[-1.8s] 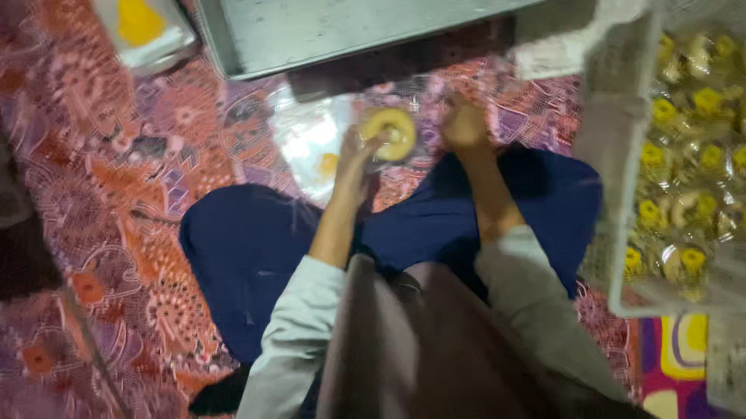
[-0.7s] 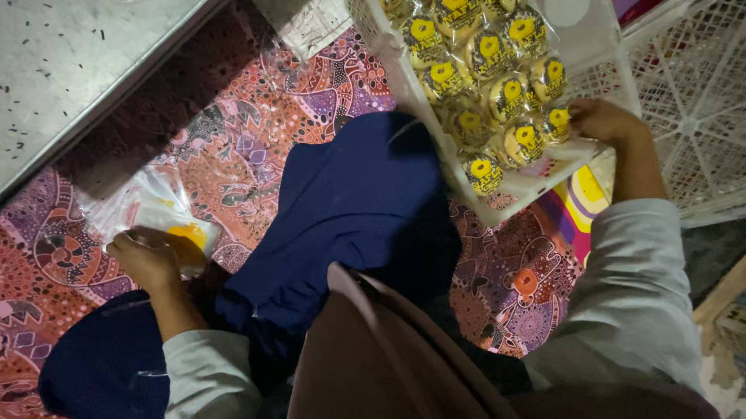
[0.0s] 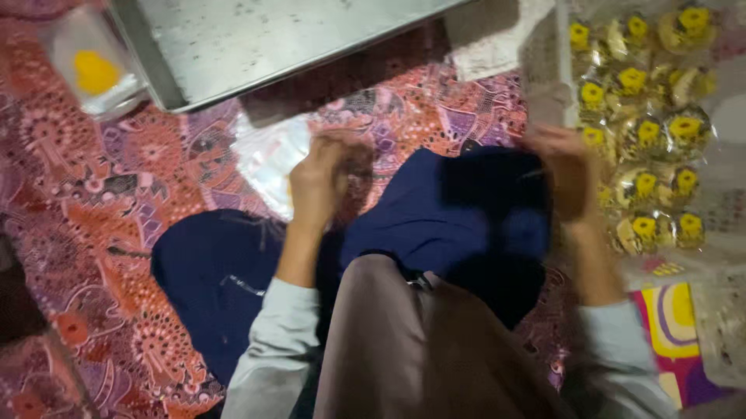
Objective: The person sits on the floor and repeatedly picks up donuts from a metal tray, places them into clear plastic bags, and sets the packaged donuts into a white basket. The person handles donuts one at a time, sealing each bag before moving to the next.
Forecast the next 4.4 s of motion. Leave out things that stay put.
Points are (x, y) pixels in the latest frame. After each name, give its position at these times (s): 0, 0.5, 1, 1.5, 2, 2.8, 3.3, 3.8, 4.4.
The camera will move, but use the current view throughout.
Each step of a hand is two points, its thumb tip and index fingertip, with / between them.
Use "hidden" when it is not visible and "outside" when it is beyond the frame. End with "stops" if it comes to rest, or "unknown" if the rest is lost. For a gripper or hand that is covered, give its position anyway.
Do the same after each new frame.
clear plastic bag with yellow logo: (346, 175) (257, 158) (163, 123) (77, 64) (102, 106) (173, 322) (153, 282) (220, 298) (180, 295)
ring donut with chocolate sprinkles: hidden hidden hidden outside (118, 117) (182, 323) (161, 282) (227, 309) (179, 296)
left hand: (337, 169)/(339, 153) (254, 144)/(240, 127) (135, 85)/(111, 73) (43, 77)/(60, 44) (89, 116)/(106, 68) (162, 304)/(164, 293) (152, 312)/(126, 306) (198, 312)/(195, 305) (154, 312)/(154, 301)
right hand: (551, 152)/(541, 142) (311, 154)/(300, 124) (203, 123)/(201, 122) outside (146, 139)/(125, 81) (162, 318)/(145, 316) (207, 295)/(198, 267) (227, 276)/(224, 267) (196, 275)/(206, 277)

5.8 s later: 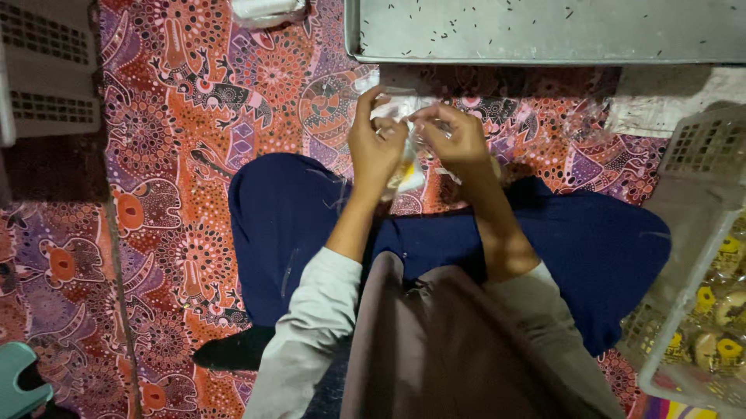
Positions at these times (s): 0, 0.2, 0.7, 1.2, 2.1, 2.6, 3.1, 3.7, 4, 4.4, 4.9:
clear plastic bag with yellow logo: (399, 140) (414, 126) (350, 23) (296, 15) (306, 210) (303, 251) (310, 238) (361, 202) (477, 167) (493, 170) (493, 170)
ring donut with chocolate sprinkles: hidden hidden hidden outside (306, 214) (304, 253) (313, 245) (361, 201) (478, 167) (493, 170) (493, 170)
clear plastic bag with yellow logo: hidden hidden (376, 152) (376, 152) (376, 152) (376, 152) (376, 152) (376, 152) (390, 151) (393, 135) (333, 38)
left hand: (402, 120)/(392, 96) (409, 111)/(409, 98) outside (259, 7)/outside (276, 212)/(283, 202) (281, 238)/(282, 229) (262, 236)/(269, 223) (348, 221)/(345, 221) (381, 141)/(376, 127) (397, 131)/(379, 104) (349, 72)/(308, 46)
right hand: (425, 124)/(420, 113) (458, 125)/(461, 103) outside outside (322, 200)/(319, 192) (275, 218)/(269, 201) (312, 228)/(300, 217) (387, 201)/(378, 189) (499, 145)/(503, 138) (417, 121)/(414, 109) (369, 92)/(356, 53)

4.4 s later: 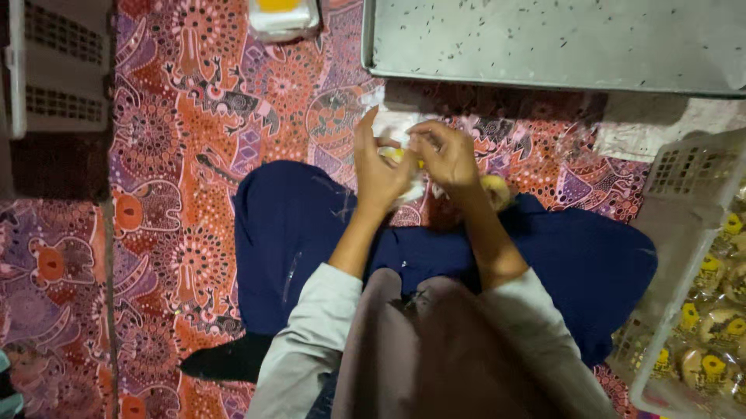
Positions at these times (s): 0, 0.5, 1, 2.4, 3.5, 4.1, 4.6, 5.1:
clear plastic bag with yellow logo: (397, 149) (348, 52) (284, 29) (312, 227) (304, 230) (314, 232) (280, 217) (434, 135)
ring donut with chocolate sprinkles: hidden hidden outside (313, 235) (307, 231) (319, 237) (282, 214) (434, 134)
left hand: (402, 145)/(386, 118) (362, 86)/(324, 58) (234, 28)/(261, 5) (288, 225)/(289, 219) (257, 236)/(269, 225) (281, 230)/(288, 228) (255, 238)/(264, 241) (380, 155)/(370, 144)
right hand: (421, 136)/(419, 124) (380, 106)/(369, 68) outside (319, 228)/(313, 190) (324, 224)/(312, 207) (322, 185)/(313, 178) (315, 212)/(316, 212) (443, 131)/(446, 116)

